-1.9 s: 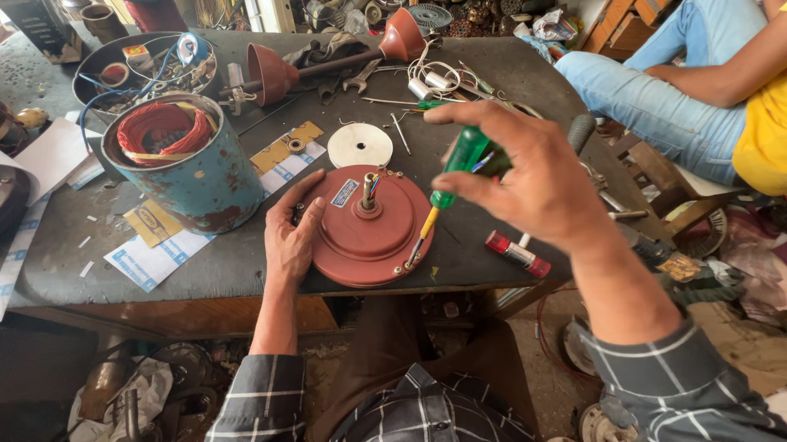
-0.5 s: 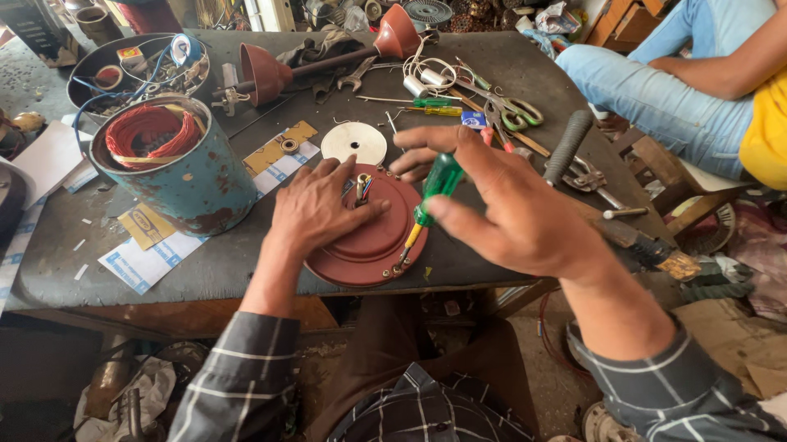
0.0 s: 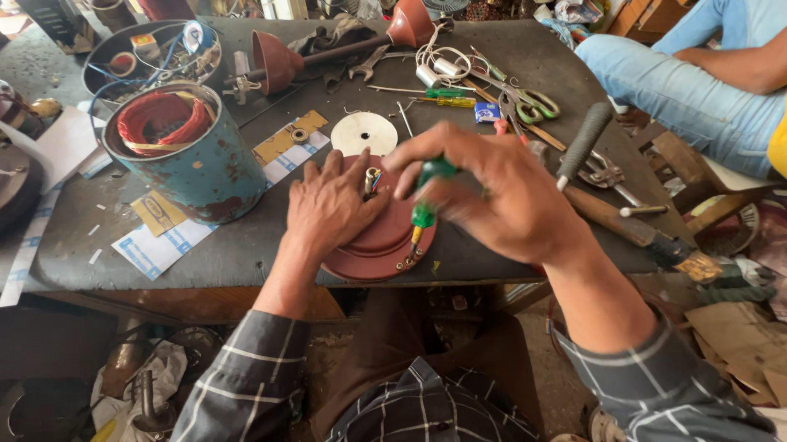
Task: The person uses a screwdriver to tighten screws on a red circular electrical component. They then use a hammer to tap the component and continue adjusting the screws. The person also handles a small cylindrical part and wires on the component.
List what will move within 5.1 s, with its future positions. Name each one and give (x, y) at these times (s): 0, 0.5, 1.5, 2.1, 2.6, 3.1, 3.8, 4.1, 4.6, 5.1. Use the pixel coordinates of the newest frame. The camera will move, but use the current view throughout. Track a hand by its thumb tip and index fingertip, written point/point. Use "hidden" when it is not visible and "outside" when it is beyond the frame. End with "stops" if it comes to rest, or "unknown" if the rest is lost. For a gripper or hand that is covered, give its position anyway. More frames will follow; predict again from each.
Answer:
large green-handled screwdriver with yellow sleeve: (424, 214) (411, 208) (443, 191) (445, 193) (431, 213) (453, 201) (448, 210) (450, 188) (441, 192) (425, 204)
right hand: (428, 202)/(403, 181) (450, 163)/(436, 182) (463, 195)/(460, 222) (460, 203)/(456, 231) (464, 211)/(444, 194) (498, 183)/(471, 179) (500, 190)/(482, 187) (478, 194)/(467, 219) (479, 179)/(449, 181) (489, 194)/(474, 193)

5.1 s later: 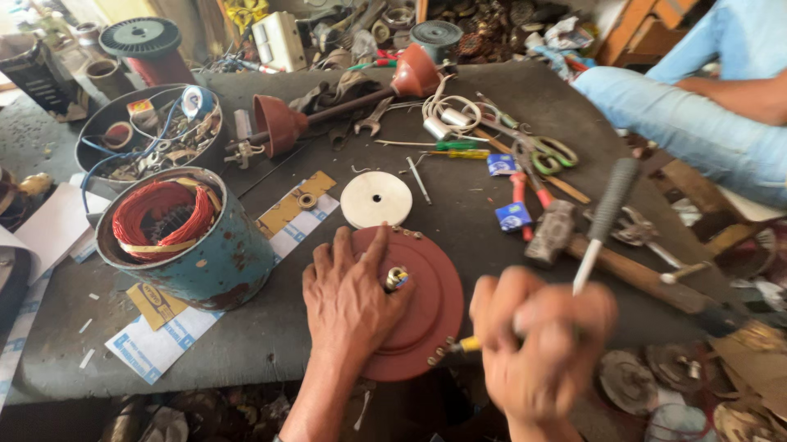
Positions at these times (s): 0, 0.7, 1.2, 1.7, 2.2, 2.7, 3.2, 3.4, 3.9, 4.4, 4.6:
red circular fan motor: (392, 302) (391, 315) (386, 321) (384, 331) (379, 335) (379, 332) (381, 335) (381, 334) (372, 324) (373, 317) (372, 316)
large green-handled screwdriver with yellow sleeve: (482, 341) (560, 348) (644, 364) (603, 328) (538, 349) (520, 351) (523, 395) (525, 398) (521, 347) (492, 342) (535, 332)
left hand: (405, 285)/(381, 231) (398, 277)/(399, 248) (390, 278)/(375, 230) (387, 297)/(415, 250) (381, 300)/(409, 262) (384, 301)/(408, 262) (383, 306)/(411, 263) (385, 308)/(411, 263) (390, 297)/(411, 256) (391, 296)/(413, 247) (386, 290)/(411, 246)
right hand: (566, 340)/(539, 325) (608, 314)/(612, 287) (724, 323)/(721, 280) (642, 273)/(668, 212) (547, 313)/(581, 238) (536, 324)/(552, 241) (557, 387)/(544, 305) (600, 405)/(530, 355) (547, 372)/(500, 384) (572, 359)/(538, 332) (579, 358)/(552, 365)

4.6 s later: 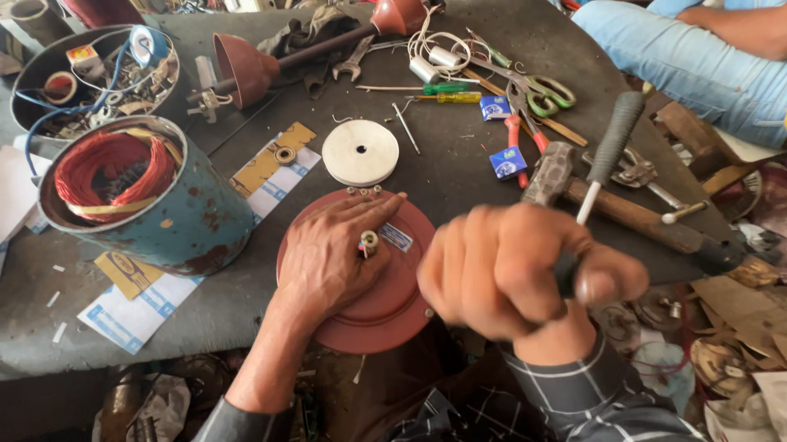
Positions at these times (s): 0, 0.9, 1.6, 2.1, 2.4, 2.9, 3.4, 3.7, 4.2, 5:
red circular fan motor: (362, 270) (367, 273) (363, 270) (361, 277) (360, 274) (358, 274) (361, 274) (364, 272) (359, 273) (370, 298)
large green-handled screwdriver with yellow sleeve: (547, 277) (514, 262) (516, 268) (492, 279) (506, 275) (532, 269) (507, 280) (512, 282) (549, 260) (617, 327)
left hand: (376, 242)/(400, 193) (379, 248)/(404, 191) (379, 248)/(398, 190) (377, 249)/(397, 196) (379, 250)/(399, 195) (373, 242)/(394, 199) (377, 248)/(397, 201) (384, 251)/(400, 199) (373, 242)/(392, 195) (375, 272)/(391, 233)
right hand: (602, 304)/(564, 311) (548, 322)/(538, 307) (577, 330)/(546, 344) (541, 284)/(519, 251) (596, 288)/(558, 305) (589, 250)/(540, 276) (561, 275)/(513, 260) (597, 321)/(525, 342) (604, 260)/(553, 289) (678, 223)/(645, 205)

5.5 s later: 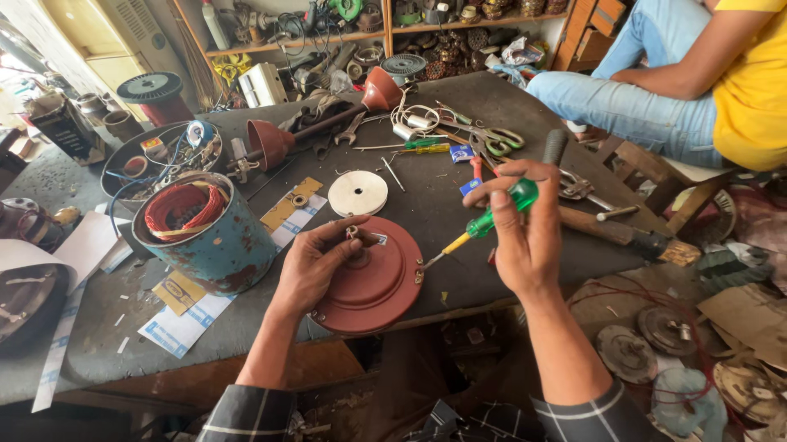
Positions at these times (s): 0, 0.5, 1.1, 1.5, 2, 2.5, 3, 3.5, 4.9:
red circular fan motor: (362, 275) (363, 270) (366, 280) (394, 233) (391, 212) (386, 207) (387, 210) (388, 209) (382, 280)
large green-handled screwdriver with yellow sleeve: (480, 226) (463, 206) (465, 216) stops
red-tipped mallet with grey grip: (545, 187) (545, 187) (545, 187) (545, 187) (535, 206) (548, 233) (453, 227) (468, 266) (493, 223)
left hand: (355, 243)/(364, 220) (352, 225)/(357, 213) (360, 214)/(366, 213) (408, 224)/(385, 190) (395, 139)/(382, 163) (387, 127)/(375, 148) (389, 129)/(373, 148) (388, 131)/(376, 149) (366, 279)/(366, 229)
right hand: (501, 193)/(507, 177) (469, 217)/(475, 205) (383, 321)/(372, 263) (401, 252)/(402, 201) (554, 203)/(526, 189) (548, 247)/(547, 225) (452, 242)/(461, 228) (446, 262)/(461, 243) (383, 223)/(370, 223)

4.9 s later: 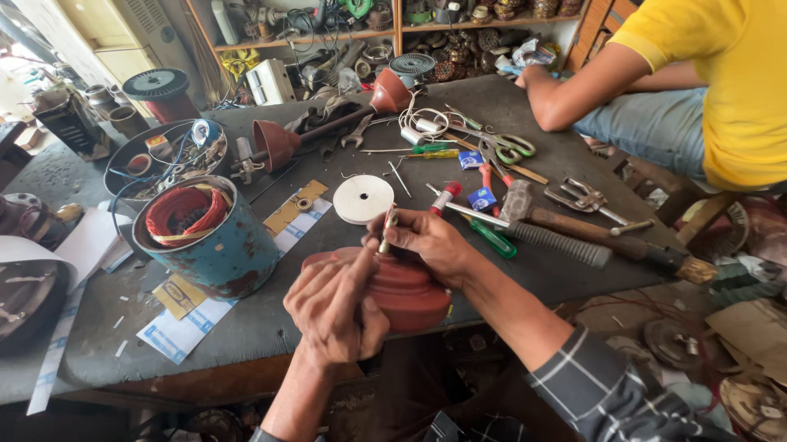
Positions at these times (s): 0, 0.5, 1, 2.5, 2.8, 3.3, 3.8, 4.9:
red circular fan motor: (384, 290) (381, 292) (382, 299) (374, 326) (382, 316) (389, 294) (390, 291) (386, 298)
red-tipped mallet with grey grip: (510, 227) (510, 227) (510, 227) (510, 227) (510, 227) (510, 227) (502, 238) (482, 193)
left hand: (368, 291)/(370, 239) (371, 303)/(374, 254) (377, 314)/(379, 272) (385, 370)/(386, 335) (408, 354)/(408, 326) (418, 335)/(420, 309) (425, 327)/(427, 309) (388, 268)/(381, 239)
right hand: (386, 230)/(372, 229) (395, 240)/(372, 220) (377, 248)/(375, 235) (379, 304)/(350, 279) (373, 290)/(368, 282) (388, 272)/(376, 260) (446, 238)/(454, 213) (470, 257)/(465, 228)

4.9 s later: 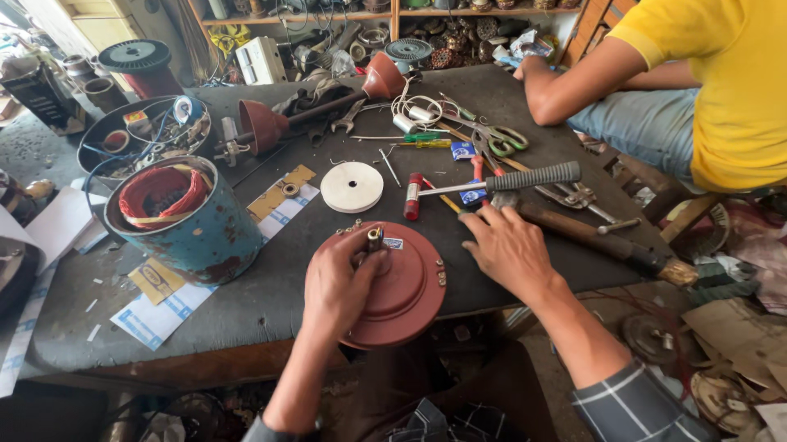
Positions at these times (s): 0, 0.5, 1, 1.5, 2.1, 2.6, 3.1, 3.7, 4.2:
red circular fan motor: (379, 285) (381, 281) (378, 284) (377, 283) (375, 273) stops
large green-handled screwdriver with yellow sleeve: (462, 212) (506, 211) (479, 209) (468, 209) (449, 207) (444, 198) (465, 213) (458, 189) (490, 224)
left hand: (383, 255)/(377, 225) (383, 256)/(379, 237) (390, 268)/(380, 240) (390, 264)/(381, 237) (391, 260)/(384, 231) (391, 263)/(382, 233) (389, 262)/(380, 233) (386, 269)/(377, 238) (383, 277)/(378, 247)
right hand: (466, 247)/(462, 218) (519, 214)/(532, 184) (517, 167)/(518, 135) (502, 175)/(498, 145) (499, 154)/(484, 173) (464, 183)/(440, 164) (515, 188)/(501, 216) (478, 195)/(471, 205) (540, 203)/(532, 212)

